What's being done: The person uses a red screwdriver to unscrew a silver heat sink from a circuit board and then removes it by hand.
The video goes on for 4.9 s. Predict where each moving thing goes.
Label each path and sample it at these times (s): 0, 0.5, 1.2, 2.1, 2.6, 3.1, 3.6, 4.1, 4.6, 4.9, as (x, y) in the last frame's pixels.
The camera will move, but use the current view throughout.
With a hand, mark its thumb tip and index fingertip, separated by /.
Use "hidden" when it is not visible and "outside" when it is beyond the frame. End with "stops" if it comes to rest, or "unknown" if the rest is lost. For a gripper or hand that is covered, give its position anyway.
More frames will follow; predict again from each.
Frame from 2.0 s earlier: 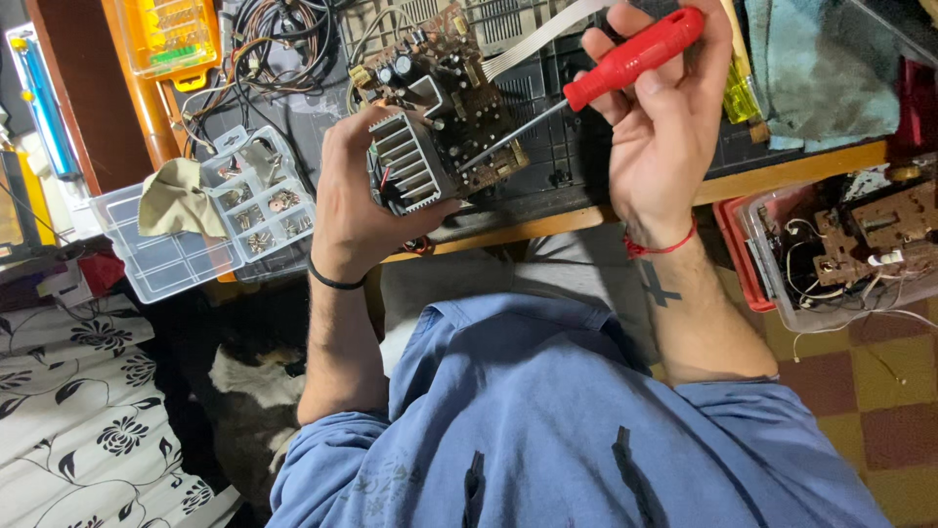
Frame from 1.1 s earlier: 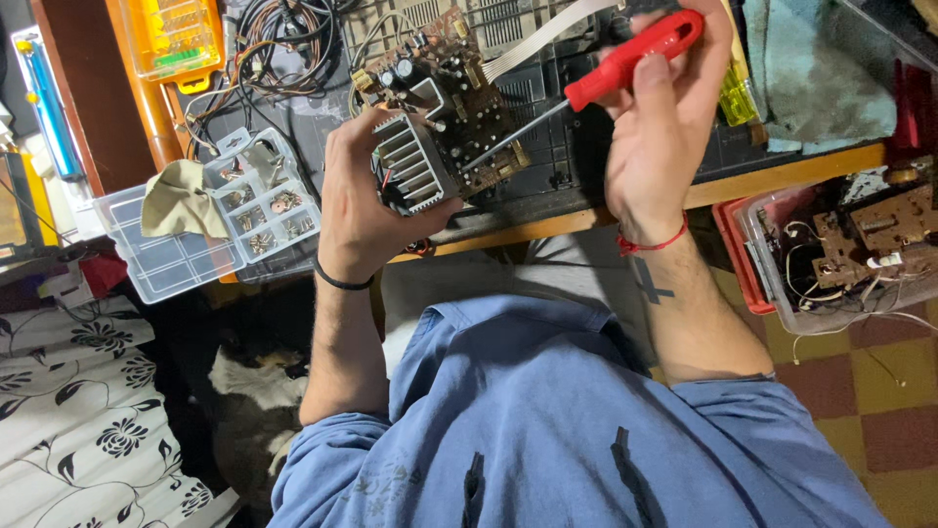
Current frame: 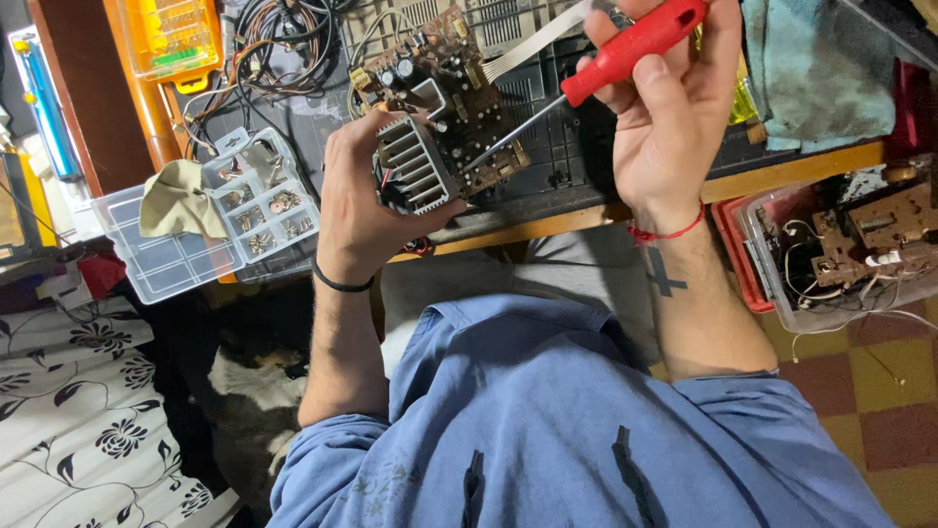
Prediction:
left hand: (456, 206)/(406, 120) (456, 201)/(389, 121) (457, 199)/(389, 115) (457, 199)/(410, 120) (457, 198)/(406, 118) (441, 201)/(380, 95) (444, 201)/(413, 115) stops
right hand: (647, 59)/outside (651, 57)/outside (633, 53)/outside (613, 73)/(568, 80) (600, 75)/(567, 80) (606, 65)/(566, 72) stops

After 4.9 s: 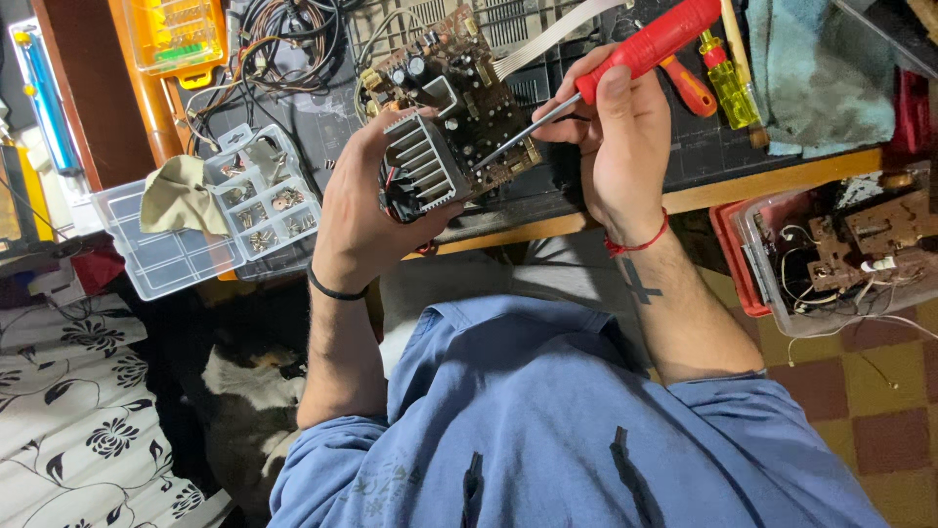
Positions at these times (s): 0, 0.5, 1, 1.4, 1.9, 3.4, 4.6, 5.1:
brown circuit board with silver heat sink: (448, 117) (445, 121) (441, 116) (444, 116) (446, 116) (451, 111) (445, 116) (425, 115)
left hand: (455, 204)/(428, 117) (456, 206)/(425, 121) (455, 204)/(417, 118) (457, 204)/(408, 115) (456, 204)/(410, 118) (465, 203)/(414, 115) (474, 208)/(399, 100) (473, 213)/(375, 96)
right hand: (613, 73)/(578, 76) (592, 78)/outside (626, 49)/outside (597, 66)/outside (597, 67)/outside (624, 77)/(596, 69) (620, 61)/(590, 57) (615, 65)/(589, 57)

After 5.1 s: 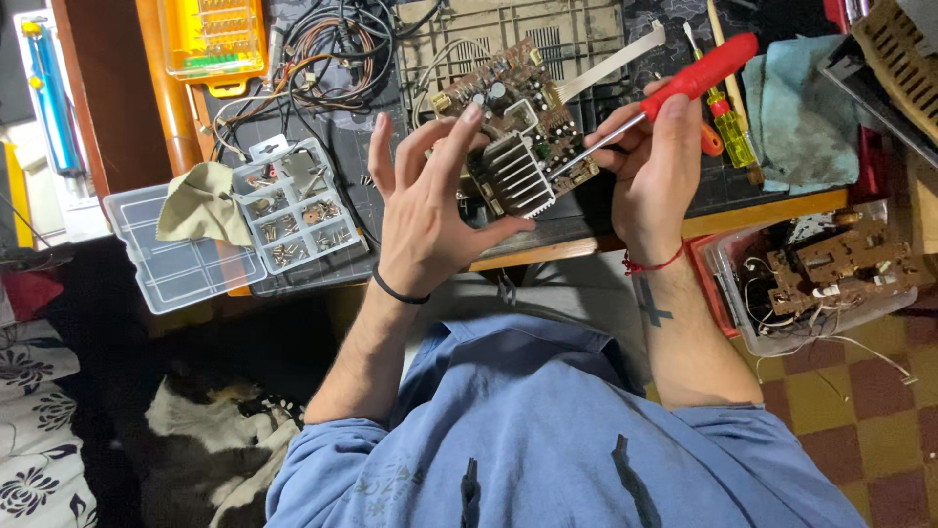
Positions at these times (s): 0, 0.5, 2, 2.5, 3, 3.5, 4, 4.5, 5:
red-handled screwdriver: (652, 107) (654, 107) (661, 129) (657, 129) (656, 124) (647, 130) (648, 140) (647, 147) (637, 157)
left hand: (540, 226)/(472, 111) (533, 218)/(477, 122) (515, 213)/(495, 176) (510, 198)/(506, 175) (516, 194)/(513, 176) (524, 202)/(512, 177) (527, 206)/(507, 173) (523, 205)/(507, 173) (521, 218)/(503, 181)
right hand: (682, 101)/(649, 95) (682, 100)/(648, 95) (673, 127)/(654, 118) (670, 129)/(649, 121) (666, 121)/(645, 117) (647, 126)/(754, 60) (728, 119)/(739, 90) (721, 119)/(693, 95) (675, 146)/(691, 121)

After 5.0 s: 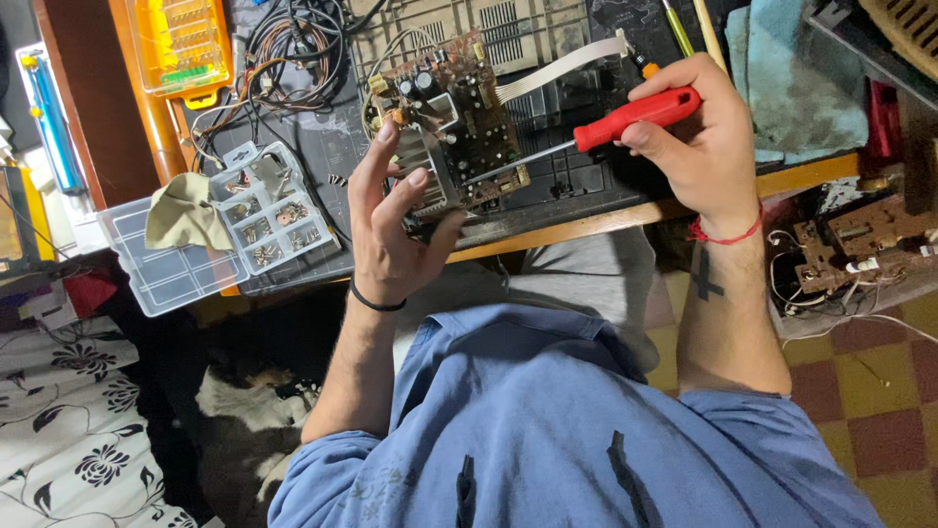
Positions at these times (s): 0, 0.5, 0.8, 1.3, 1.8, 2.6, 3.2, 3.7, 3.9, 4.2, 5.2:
red-handled screwdriver: (583, 138) (583, 141) (584, 141) (588, 140) (603, 135) (580, 130) (583, 129) (576, 127) (563, 127) (526, 114) (489, 127)
left hand: (457, 212)/(421, 178) (439, 202)/(414, 176) (440, 205)/(410, 179) (449, 203)/(412, 173) (453, 200)/(417, 173) (457, 196)/(453, 177) (465, 194)/(444, 188) (467, 198)/(443, 184) (478, 206)/(443, 183) stops
right hand: (620, 123)/(640, 94) (622, 127)/(636, 103) (621, 130)/(636, 105) (628, 127)/(642, 104) (641, 131)/(663, 93) (611, 113)/(637, 71) (620, 108)/(640, 71) (599, 108)/(625, 68) (574, 112)/(603, 67) (509, 133)/(503, 99) (457, 156)/(458, 138)

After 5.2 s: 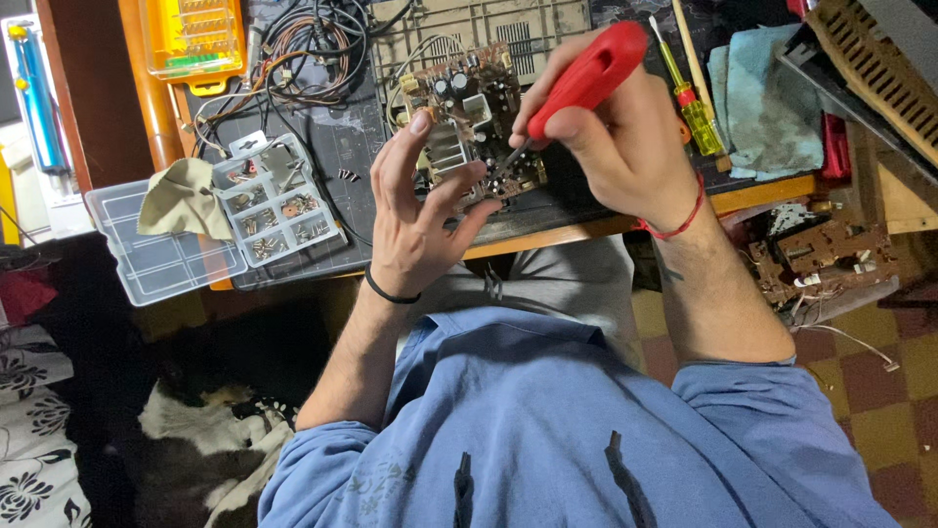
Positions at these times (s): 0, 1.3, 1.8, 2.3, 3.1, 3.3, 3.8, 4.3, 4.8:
red-handled screwdriver: (563, 103) (581, 214) (562, 254) (545, 281) (599, 233) (609, 211) (623, 182) (639, 133) (632, 124)
left hand: (498, 196)/(478, 168) (498, 194)/(475, 162) (496, 195)/(473, 165) (491, 193)/(473, 165) (496, 192)/(473, 164) (494, 191)/(474, 163) (495, 186)/(481, 164) (505, 174)/(483, 163) (496, 161)/(493, 165)
right hand: (546, 120)/(518, 118) (574, 266)/(566, 200) (547, 300)/(544, 243) (530, 331)/(539, 281) (605, 280)/(602, 229) (625, 249)/(616, 197) (659, 210)/(646, 162) (712, 133)/(671, 102) (709, 118)/(661, 90)

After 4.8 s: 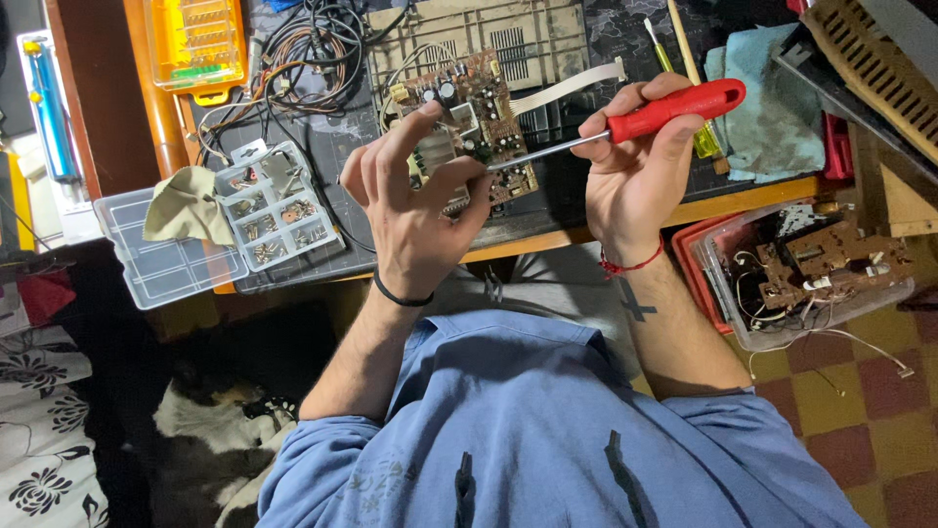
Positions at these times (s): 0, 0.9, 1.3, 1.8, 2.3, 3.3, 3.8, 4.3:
red-handled screwdriver: (617, 129) (646, 152) (646, 178) (645, 142) (619, 125) (612, 123) stops
left hand: (484, 167)/(480, 171) (494, 165)/(496, 173) (511, 171)/(509, 171) (515, 174)/(517, 174) (514, 179)/(513, 170) (499, 179)/(504, 166) (460, 216)/(468, 143) (464, 210)/(438, 158)
right hand: (695, 122)/(649, 94) (688, 184)/(679, 141) (641, 209)/(668, 205) (637, 175)/(638, 162) (618, 172)/(618, 143) (519, 192)/(502, 183) (523, 161)/(508, 148) (508, 171)/(506, 174)

